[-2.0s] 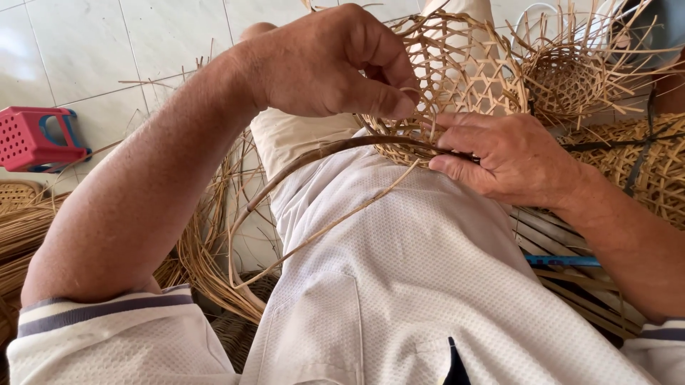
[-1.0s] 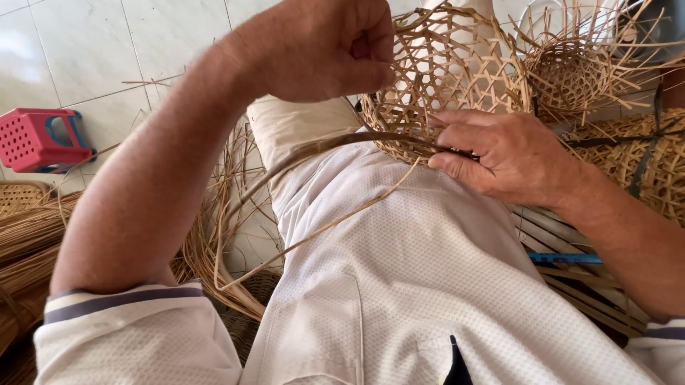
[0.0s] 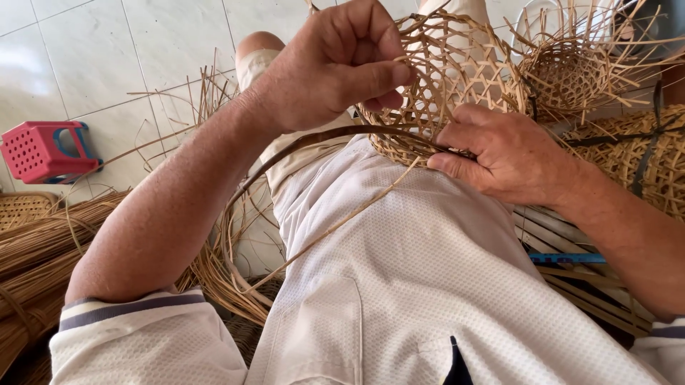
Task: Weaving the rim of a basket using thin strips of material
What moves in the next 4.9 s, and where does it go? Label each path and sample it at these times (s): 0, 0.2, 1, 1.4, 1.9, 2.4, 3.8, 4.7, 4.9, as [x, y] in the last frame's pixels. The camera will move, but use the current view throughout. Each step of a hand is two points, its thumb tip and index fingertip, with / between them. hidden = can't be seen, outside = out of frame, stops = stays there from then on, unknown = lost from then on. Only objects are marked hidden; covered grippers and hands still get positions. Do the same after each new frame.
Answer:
open-weave bamboo basket: [449, 86] [451, 87] [440, 86] [437, 83] [438, 86] [439, 81] [440, 72] [434, 66] [429, 67]
thin pale binding strip: [334, 228] [334, 229] [334, 235] [334, 233] [330, 239] [331, 239] [381, 170] [329, 225] [327, 228]
left hand: [404, 80]/[392, 63] [407, 84]/[395, 82] [417, 28]/[424, 25] [365, 53]/[382, 63] [377, 105]/[381, 111] [371, 47]/[369, 53] [357, 147]/[358, 144] [258, 296]/[269, 290] [254, 294]/[266, 289]
right hand: [436, 165]/[445, 154] [437, 166]/[446, 155] [435, 166]/[439, 151] [436, 161]/[446, 154] [434, 163]/[444, 155] [436, 157]/[446, 151] [437, 147]/[454, 146] [424, 140]/[434, 136] [414, 151]/[421, 142]

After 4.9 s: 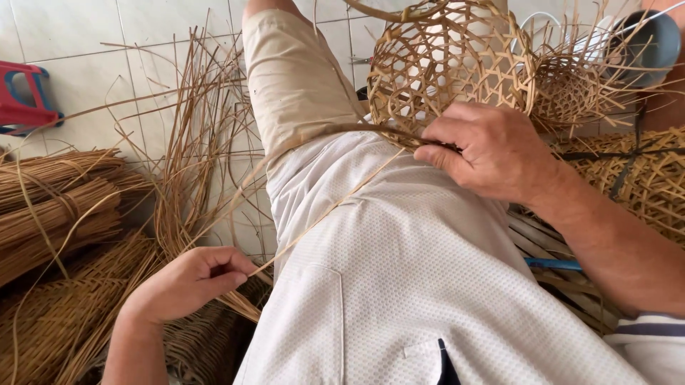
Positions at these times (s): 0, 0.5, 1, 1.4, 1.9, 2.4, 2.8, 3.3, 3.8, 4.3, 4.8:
open-weave bamboo basket: [449, 67] [451, 59] [459, 67] [457, 69] [457, 68] [460, 70] [461, 72] [463, 70] [470, 78] [464, 83] [467, 92]
thin pale binding strip: [321, 218] [180, 256] [195, 251] [228, 215] [210, 238] [304, 239] [384, 192] [314, 217] [329, 212] [322, 218] [335, 211]
left hand: [240, 280]/[253, 276] [396, 130]/[421, 110] [413, 168]/[406, 135] [399, 157]/[405, 149] [378, 170]/[410, 133] [376, 186]/[421, 153] [329, 219]/[368, 197] [419, 127]/[403, 115] [430, 122]/[414, 111] [425, 144]/[436, 130] [418, 151]/[425, 137]
right hand: [423, 151]/[430, 142] [422, 141]/[436, 134] [429, 139]/[446, 133] [430, 135]/[444, 131] [433, 144]/[441, 135] [433, 143]/[440, 144] [452, 129]/[464, 138] [427, 153]/[445, 147] [432, 163]/[456, 155] [440, 170]/[439, 153] [475, 161]/[448, 150]

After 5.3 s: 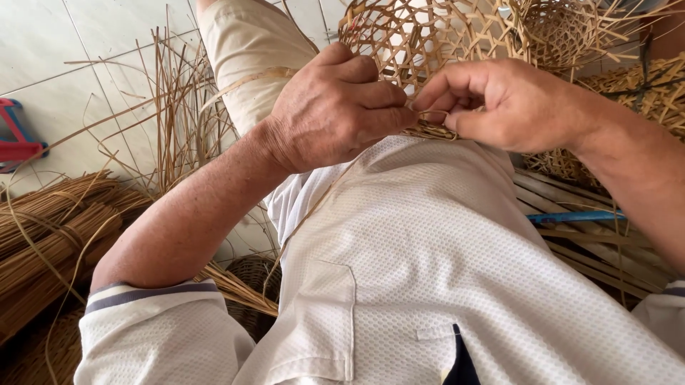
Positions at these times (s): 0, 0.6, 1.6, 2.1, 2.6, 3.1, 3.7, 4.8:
open-weave bamboo basket: [437, 51] [450, 47] [443, 50] [444, 48] [434, 40] [330, 26] [355, 37] [366, 38]
thin pale binding strip: [318, 203] [308, 200] [304, 199] [218, 175] [409, 138] [213, 174] [304, 159] [310, 161]
left hand: [400, 124]/[410, 109] [426, 110]/[431, 92] [424, 112]/[425, 89] [401, 133]/[393, 91] [401, 171]/[411, 154] [322, 119]/[314, 105] [317, 64]/[322, 38] [203, 44]/[214, 31]
right hand: [453, 132]/[422, 112] [451, 123]/[435, 89] [454, 123]/[445, 100] [453, 114]/[439, 85] [448, 117]/[427, 92] [364, 72]/[339, 73] [400, 55]/[367, 44] [412, 93]/[383, 87]

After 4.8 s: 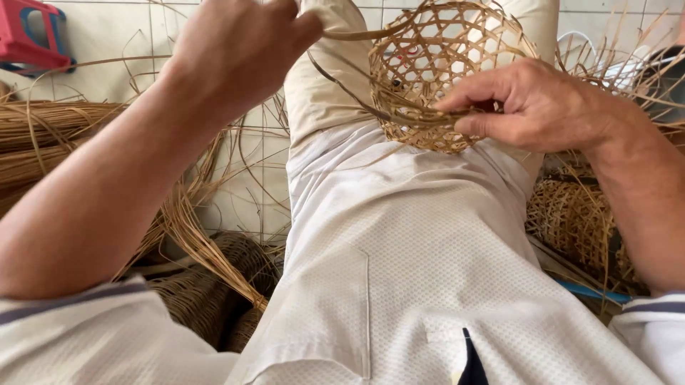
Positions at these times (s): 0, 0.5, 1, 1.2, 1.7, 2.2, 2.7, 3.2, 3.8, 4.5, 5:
open-weave bamboo basket: [444, 73] [455, 80] [454, 81] [453, 75] [450, 76] [451, 76] [449, 73] [454, 78] [456, 83] [451, 85] [447, 84]
thin pale binding strip: [353, 167] [352, 190] [342, 190] [339, 187] [332, 195] [341, 197] [343, 198] [333, 203] [339, 203] [328, 200] [313, 184]
right hand: [469, 134]/[445, 121] [468, 160]/[440, 143] [482, 149]/[455, 135] [485, 140]/[458, 121] [487, 143]/[457, 126] [495, 143]/[465, 126] [496, 138]/[467, 116] [492, 141]/[463, 120] [490, 146]/[468, 133] [470, 122]/[456, 128] [488, 105]/[453, 100]

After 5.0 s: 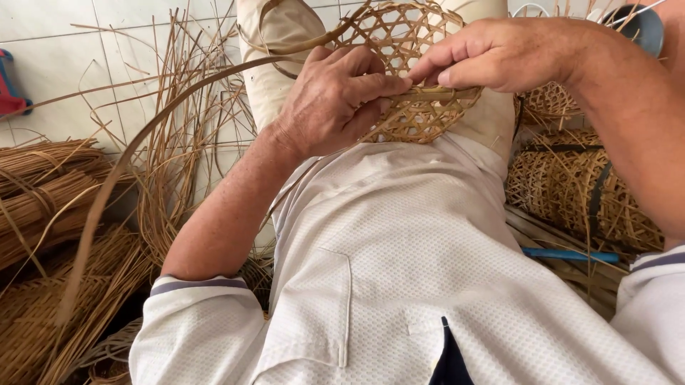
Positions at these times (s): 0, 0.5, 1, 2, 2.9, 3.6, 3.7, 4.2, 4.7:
thin pale binding strip: [291, 186] [294, 183] [304, 180] [306, 175] [374, 112] [405, 90] [409, 87] [397, 83] [421, 94]
left hand: [385, 105]/[407, 86] [386, 104]/[391, 85] [386, 109]/[397, 75] [399, 103]/[397, 95] [361, 128]/[366, 110] [394, 55]/[385, 62] [402, 46]/[394, 51] [385, 60]/[370, 59] [446, 56]/[409, 54]
right hand: [453, 82]/[419, 82] [432, 102]/[409, 79] [428, 96]/[435, 94] [431, 98]/[446, 101] [421, 89]/[418, 91] [425, 108]/[454, 119] [426, 105]/[458, 116] [443, 100]/[420, 78] [443, 107]/[413, 100]

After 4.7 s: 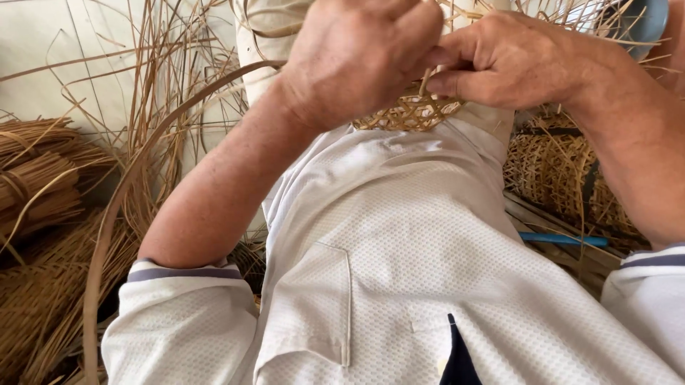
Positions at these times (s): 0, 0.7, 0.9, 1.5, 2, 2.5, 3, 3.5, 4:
open-weave bamboo basket: [412, 59] [409, 53] [420, 63] [433, 67] [421, 61] stops
thin pale binding strip: [426, 79] [407, 61] [411, 78] [413, 107] [412, 77] [414, 75] [417, 70] [417, 66] [411, 70]
left hand: [453, 39]/[414, 37] [395, 29]/[379, 36] [404, 38]/[382, 44] [407, 77]/[385, 75] [400, 41]/[384, 48] [405, 35]/[386, 44] [409, 31]/[392, 40] stops
right hand: [445, 95]/[414, 87] [473, 76]/[427, 53] [468, 97]/[434, 75] [481, 126]/[447, 94] [477, 96]/[445, 67] [467, 92]/[446, 83] [467, 89]/[451, 89] [465, 86]/[450, 80] [455, 85]/[462, 95]

